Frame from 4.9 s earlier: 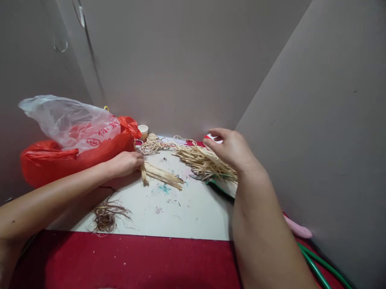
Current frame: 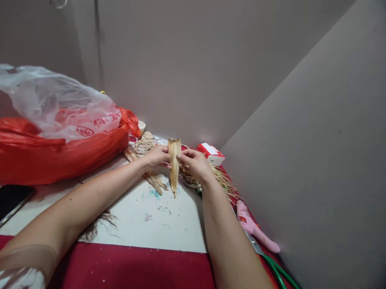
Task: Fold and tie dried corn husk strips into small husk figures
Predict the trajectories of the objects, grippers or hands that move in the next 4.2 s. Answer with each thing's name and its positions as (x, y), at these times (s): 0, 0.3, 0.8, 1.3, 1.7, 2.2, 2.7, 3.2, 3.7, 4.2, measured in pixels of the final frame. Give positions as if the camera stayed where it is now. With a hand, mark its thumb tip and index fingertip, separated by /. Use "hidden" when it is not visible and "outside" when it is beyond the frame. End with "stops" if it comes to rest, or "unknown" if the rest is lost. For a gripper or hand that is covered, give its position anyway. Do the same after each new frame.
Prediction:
wide dried corn husk: (174, 164) (170, 165) (165, 164) (166, 163) (169, 163) (167, 162) (170, 160) (169, 164) (170, 162) (163, 155)
left hand: (175, 162)/(178, 158) (173, 160)/(176, 158) (172, 160)/(174, 160) (173, 155)/(173, 158) (171, 154)/(171, 156) (173, 151)/(171, 156) (167, 144)/(168, 151) (175, 154)/(174, 156) (175, 151)/(174, 157) (164, 148)/(162, 151)

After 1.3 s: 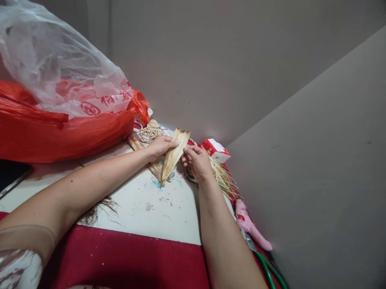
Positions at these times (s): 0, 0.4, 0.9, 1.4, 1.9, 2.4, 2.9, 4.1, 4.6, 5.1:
wide dried corn husk: (174, 153) (177, 153) (175, 153) (180, 150) (179, 155) (180, 153) (172, 144) (159, 164) stops
narrow corn husk piece: hidden hidden hidden hidden hidden hidden (186, 149) (178, 154) (178, 155) (180, 147)
left hand: (180, 146)/(180, 148) (179, 144)/(179, 146) (181, 141)/(178, 147) (175, 133)/(176, 141) (183, 144)/(182, 146) (185, 141)/(182, 147) (172, 138)/(169, 141) (181, 150)/(177, 148) (180, 151)/(177, 151) (180, 145)/(177, 144)
right hand: (183, 148)/(186, 151) (185, 147)/(188, 148) (178, 147)/(181, 150) (184, 143)/(186, 146) (179, 146)/(181, 148) (180, 147)/(183, 149) (190, 143)/(194, 148) (180, 150)/(183, 152) (179, 151)/(183, 154) (183, 148)/(185, 147)

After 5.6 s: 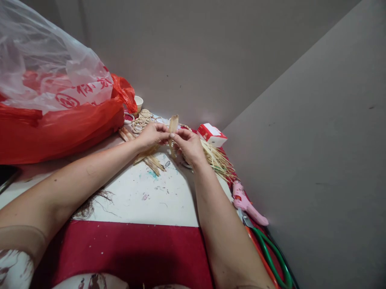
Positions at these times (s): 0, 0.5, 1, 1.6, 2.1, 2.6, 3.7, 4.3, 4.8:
narrow corn husk piece: (173, 135) (163, 132) (171, 137) (176, 145) (177, 147) (178, 147) (169, 129) (173, 131) hidden
thin corn husk strip: hidden (201, 120) (208, 147) hidden hidden hidden hidden hidden hidden
left hand: (174, 136)/(169, 136) (161, 127)/(158, 128) (167, 131)/(167, 130) (176, 137)/(175, 136) (175, 136)/(171, 136) (175, 138)/(171, 140) (162, 125)/(161, 125) (171, 125)/(170, 129) (162, 138)/(159, 129)
right hand: (170, 134)/(174, 136) (199, 119)/(200, 125) (218, 137)/(220, 136) (176, 134)/(179, 137) (175, 137)/(179, 139) (175, 139)/(179, 141) (217, 119)/(224, 123) (195, 134)/(194, 131) (216, 138)/(215, 137)

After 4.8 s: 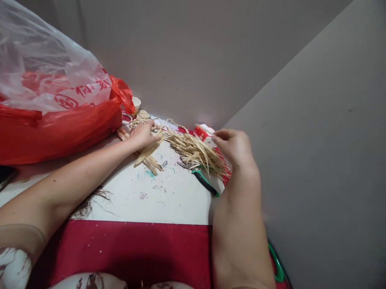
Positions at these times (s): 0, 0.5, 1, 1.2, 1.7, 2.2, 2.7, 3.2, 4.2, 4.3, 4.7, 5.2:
wide dried corn husk: (149, 149) (160, 133) (168, 136) (164, 141) (161, 142) (162, 141) (159, 131) (162, 141) (171, 146) stops
thin corn husk strip: hidden hidden hidden hidden hidden hidden (196, 122) (224, 130) hidden hidden hidden hidden
left hand: (159, 139)/(157, 129) (161, 129)/(161, 118) (166, 135)/(169, 125) (170, 134)/(167, 132) (171, 137)/(169, 136) (172, 131)/(170, 131) (159, 121)/(157, 121) (163, 129)/(163, 127) (175, 137)/(175, 133) stops
right hand: (211, 139)/(210, 138) (178, 126)/(179, 134) (174, 132)/(177, 133) (169, 136)/(172, 137) (169, 136)/(173, 139) (173, 133)/(178, 137) (194, 123)/(196, 127) (226, 137)/(223, 137) (173, 138)/(179, 139) (173, 137)/(179, 139) (172, 138)/(178, 141) (176, 138)/(180, 140)

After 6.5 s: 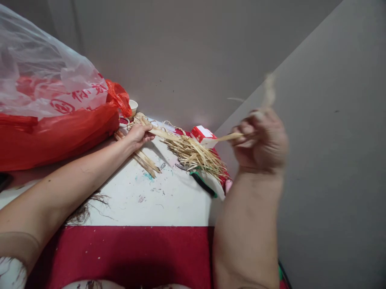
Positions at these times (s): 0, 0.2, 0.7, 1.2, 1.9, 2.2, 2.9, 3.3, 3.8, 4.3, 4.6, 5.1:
wide dried corn husk: (158, 132) (159, 142) (163, 147) (169, 147) (168, 150) (169, 150) (163, 132) (161, 141) (165, 142) (169, 144) (168, 145) (166, 146)
thin corn husk strip: (253, 120) (283, 131) hidden hidden hidden hidden hidden hidden hidden hidden hidden hidden
thin corn husk strip: hidden hidden hidden hidden hidden hidden (198, 133) (288, 117) hidden hidden hidden hidden
left hand: (155, 128)/(153, 127) (157, 129)/(154, 128) (166, 136)/(164, 134) (172, 140)/(172, 137) (171, 143)/(172, 141) (171, 143)/(173, 142) (166, 132)/(166, 131) (165, 134)/(164, 132) (169, 139)/(167, 135) (169, 140)/(166, 138) (170, 141)/(166, 138) (168, 142)/(165, 141)
right hand: (250, 118)/(255, 120) (279, 120)/(285, 122) (218, 136)/(220, 140) (167, 143)/(172, 145) (168, 143)/(173, 146) (169, 143)/(174, 146) (204, 125)/(204, 130) (271, 124)/(269, 121) (202, 131)/(204, 135) (170, 137)/(175, 140) (168, 138)/(172, 140) (167, 141)/(171, 144)

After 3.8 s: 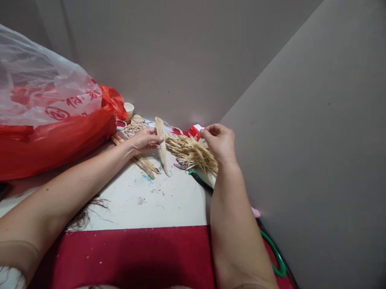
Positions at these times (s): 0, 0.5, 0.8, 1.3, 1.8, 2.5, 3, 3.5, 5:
wide dried corn husk: (162, 144) (166, 146) (164, 147) (163, 148) (163, 148) (153, 130) (158, 136) (166, 151) (167, 142)
thin corn husk strip: hidden hidden hidden hidden hidden (197, 128) (198, 146) hidden hidden
left hand: (165, 140)/(164, 137) (166, 142)/(162, 139) (166, 143)/(163, 140) (165, 144)/(162, 143) (163, 145)/(160, 145) (158, 133)/(153, 132) (163, 135)/(156, 134) (169, 147)/(167, 144) (167, 139)/(164, 138)
right hand: (198, 131)/(200, 134) (166, 138)/(171, 141) (164, 139)/(169, 142) (164, 142)/(168, 145) (164, 143)/(167, 146) (200, 121)/(199, 126) (209, 131)/(210, 135) (163, 138)/(167, 140) (165, 137)/(170, 141)

